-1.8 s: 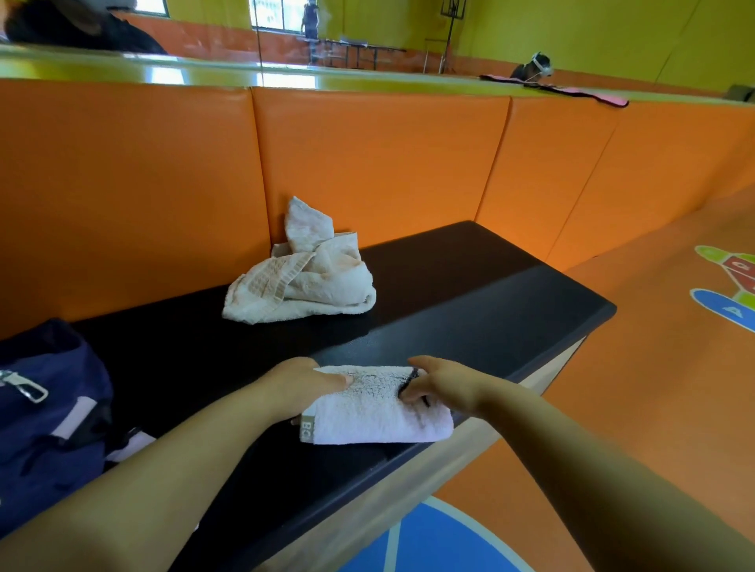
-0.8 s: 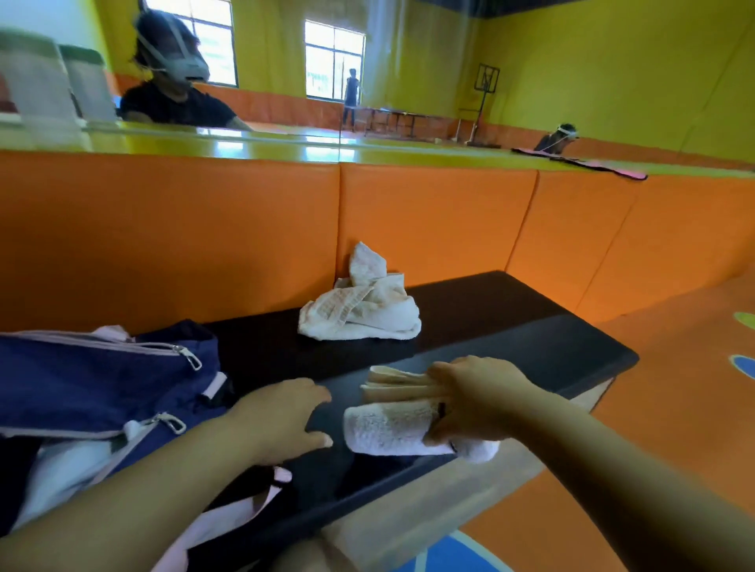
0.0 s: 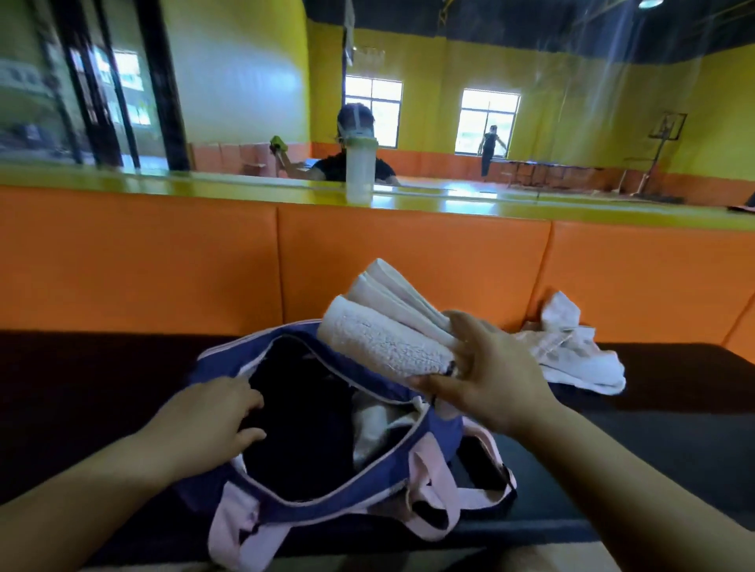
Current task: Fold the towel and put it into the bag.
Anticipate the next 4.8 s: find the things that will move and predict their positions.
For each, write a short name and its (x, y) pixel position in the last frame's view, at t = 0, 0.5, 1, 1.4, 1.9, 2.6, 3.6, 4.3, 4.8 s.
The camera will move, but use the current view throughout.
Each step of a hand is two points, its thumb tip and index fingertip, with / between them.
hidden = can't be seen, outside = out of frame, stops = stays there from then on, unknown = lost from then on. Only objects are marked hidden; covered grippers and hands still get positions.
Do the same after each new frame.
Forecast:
white towel with dark stripe: (392, 336) (305, 397) (271, 370) (251, 398) (253, 396) (261, 413) (280, 396) hidden hidden
navy duffel bag with pink straps: (324, 430) (333, 431) (334, 425) (330, 429) (329, 427) (332, 421) (303, 423) (441, 366) (441, 366)
left hand: (276, 425)/(274, 398) (224, 428)/(231, 354) (221, 408)/(236, 336) (211, 406)/(226, 345) (212, 412)/(229, 349) (209, 430)/(243, 352) (438, 395)/(432, 391) (541, 369)/(532, 353) (536, 381)/(532, 375)
right hand: (411, 381)/(434, 313) (339, 426)/(331, 355) (291, 386)/(309, 337) (295, 412)/(275, 379) (277, 443)/(282, 371) (247, 451)/(236, 418) (520, 411)/(515, 398) (618, 374)/(626, 347) (614, 389)/(624, 390)

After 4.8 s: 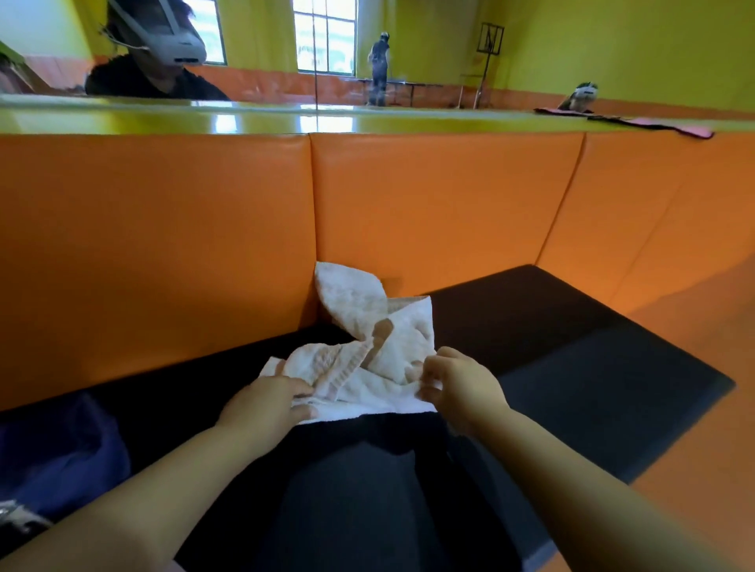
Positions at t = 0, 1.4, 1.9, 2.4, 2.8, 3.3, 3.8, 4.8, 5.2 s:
cream towel with woven border: (360, 360) (404, 467) (419, 496) (434, 461) (425, 473) (447, 472) (404, 507) (392, 552) outside
left hand: (314, 404)/(316, 390) (408, 438)/(394, 468) (440, 441)/(434, 389) (285, 324)/(292, 319) (405, 466)/(378, 446) (439, 450)/(402, 366) (350, 499)/(353, 460) (212, 441)/(245, 377) (184, 414)/(208, 381)
right hand: (416, 385)/(427, 384) (560, 449)/(545, 449) (546, 487)/(536, 453) (612, 414)/(579, 370) (549, 408)/(551, 412) (549, 400)/(550, 410) (514, 410)/(520, 412) (614, 382)/(607, 380) (699, 381)/(715, 336)

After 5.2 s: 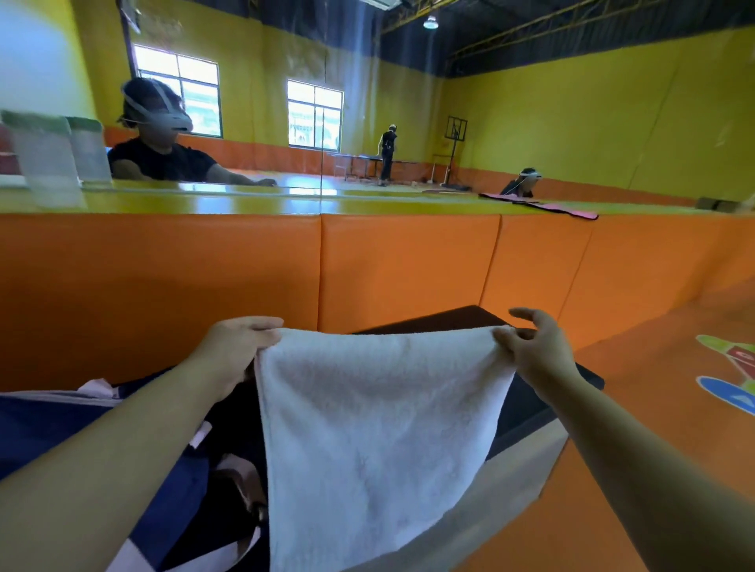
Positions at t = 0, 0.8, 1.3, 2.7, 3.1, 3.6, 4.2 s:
cream towel with woven border: (377, 436) (406, 433) (384, 307) (376, 408) (377, 413) (372, 419) (377, 425)
left hand: (281, 335)/(289, 324) (274, 266)/(273, 269) (276, 202)/(274, 206) (297, 363)/(291, 356) (317, 374)/(318, 354) (335, 413)/(339, 396) (342, 463)/(347, 441)
right hand: (496, 325)/(509, 310) (575, 307)/(600, 301) (519, 236)/(537, 228) (456, 370)/(460, 372) (436, 393)/(446, 370) (411, 412)/(408, 401) (406, 526)/(376, 469)

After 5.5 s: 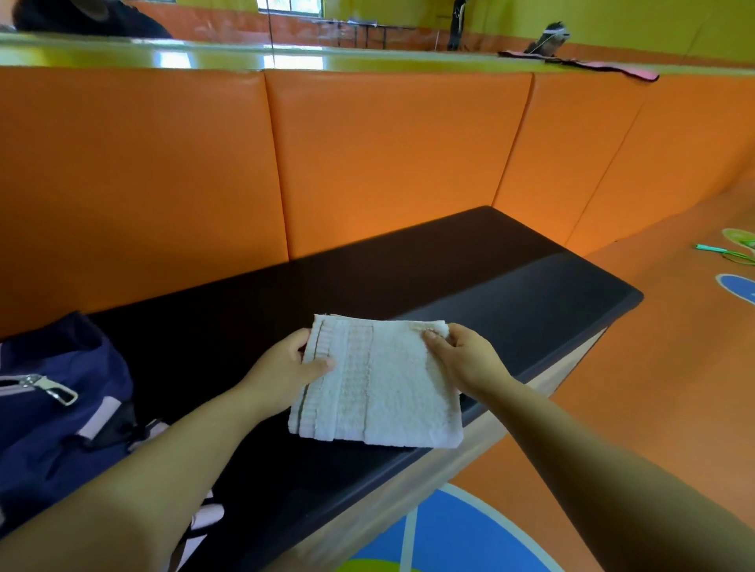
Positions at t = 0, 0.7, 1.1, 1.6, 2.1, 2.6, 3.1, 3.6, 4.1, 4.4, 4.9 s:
cream towel with woven border: (377, 382) (378, 378) (373, 389) (377, 384) (384, 418) (292, 419) outside outside outside outside outside
navy duffel bag with pink straps: (59, 413) (59, 413) (59, 413) (59, 413) (59, 413) (59, 413) outside outside outside outside outside
left hand: (334, 359)/(339, 342) (358, 444)/(355, 380) (344, 407)/(334, 386) (348, 369)/(314, 357) (344, 419)/(342, 401) (224, 453)/(229, 364) outside outside unknown
right hand: (427, 329)/(431, 347) (410, 401)/(412, 369) (417, 411)/(412, 377) (408, 360)/(423, 335) (420, 430)/(421, 402) (315, 458)/(311, 396) outside outside outside outside outside

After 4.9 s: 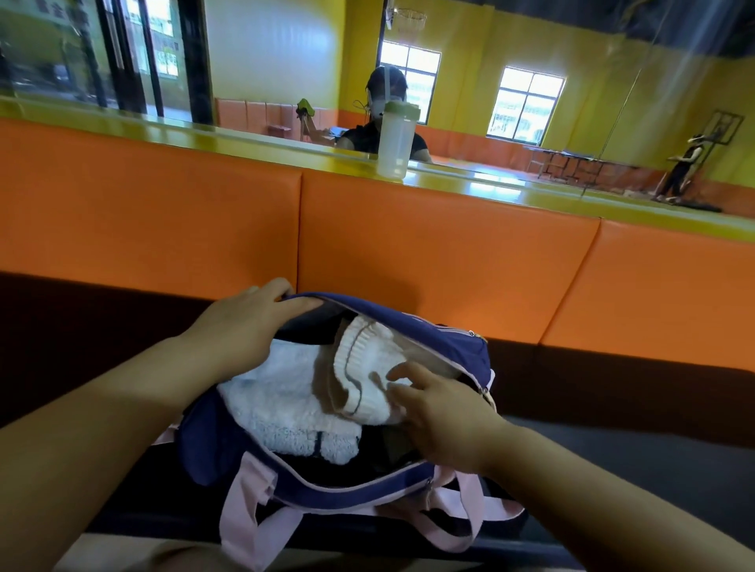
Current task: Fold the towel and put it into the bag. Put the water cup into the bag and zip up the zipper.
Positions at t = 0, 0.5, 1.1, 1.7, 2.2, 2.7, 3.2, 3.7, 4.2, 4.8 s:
cream towel with woven border: (377, 372) (370, 396) (392, 415) stops
navy duffel bag with pink straps: (336, 403) (335, 410) (336, 396) hidden hidden hidden (333, 383) (329, 406) (328, 386) (319, 371)
translucent cup with green lid: (396, 140) (396, 140) (396, 140) (396, 140) (392, 139) (392, 146) (355, 270) (356, 311) (315, 281) (278, 322)
left hand: (261, 322)/(323, 294) (264, 334)/(321, 303) (326, 294)/(315, 304) (330, 192)/(329, 161) (326, 203)/(317, 187) (319, 227)/(323, 196) (303, 334)/(303, 320) (253, 354)/(270, 341) (238, 348)/(265, 282) (241, 340)/(272, 267)
right hand: (400, 436)/(382, 395) (360, 432)/(358, 359) (406, 326)/(395, 318) (409, 150)/(420, 119) (381, 126)/(397, 97) (391, 172)/(386, 111) (357, 297)/(360, 235) (364, 347)/(378, 288) (331, 310)/(340, 242) (299, 343)/(283, 336)

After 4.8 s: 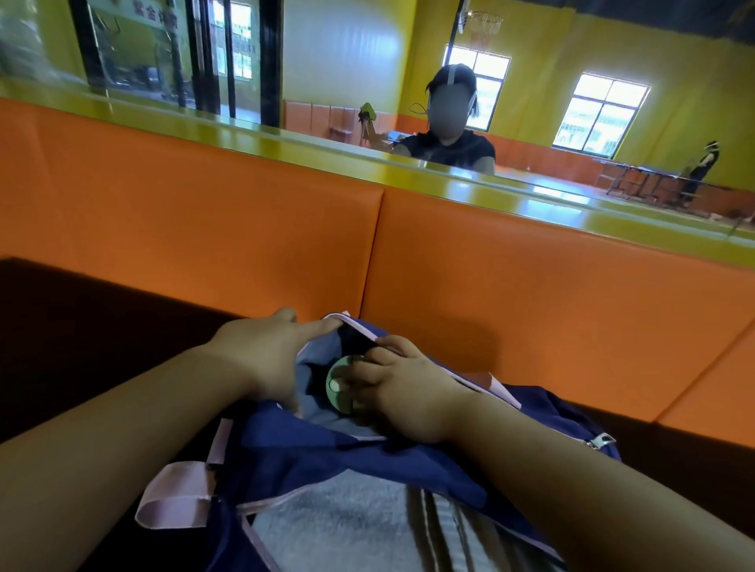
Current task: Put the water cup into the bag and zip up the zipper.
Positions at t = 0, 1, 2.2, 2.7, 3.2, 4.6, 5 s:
navy duffel bag with pink straps: (395, 466) (405, 493) (432, 507) (417, 523) (441, 540) (447, 544) (450, 547)
translucent cup with green lid: (344, 384) (381, 392) hidden hidden hidden hidden hidden
left hand: (300, 410)/(344, 312) (549, 458)/(550, 431) (486, 369)/(492, 375) (355, 350)/(356, 355) (295, 378)/(297, 365) (527, 434)/(517, 442) (568, 512)/(541, 462)
right hand: (370, 416)/(350, 403) (612, 459)/(592, 423) (617, 453)/(604, 444) (539, 412)/(518, 402) (544, 422)/(534, 413) (644, 497)/(641, 518) (662, 511)/(671, 537)

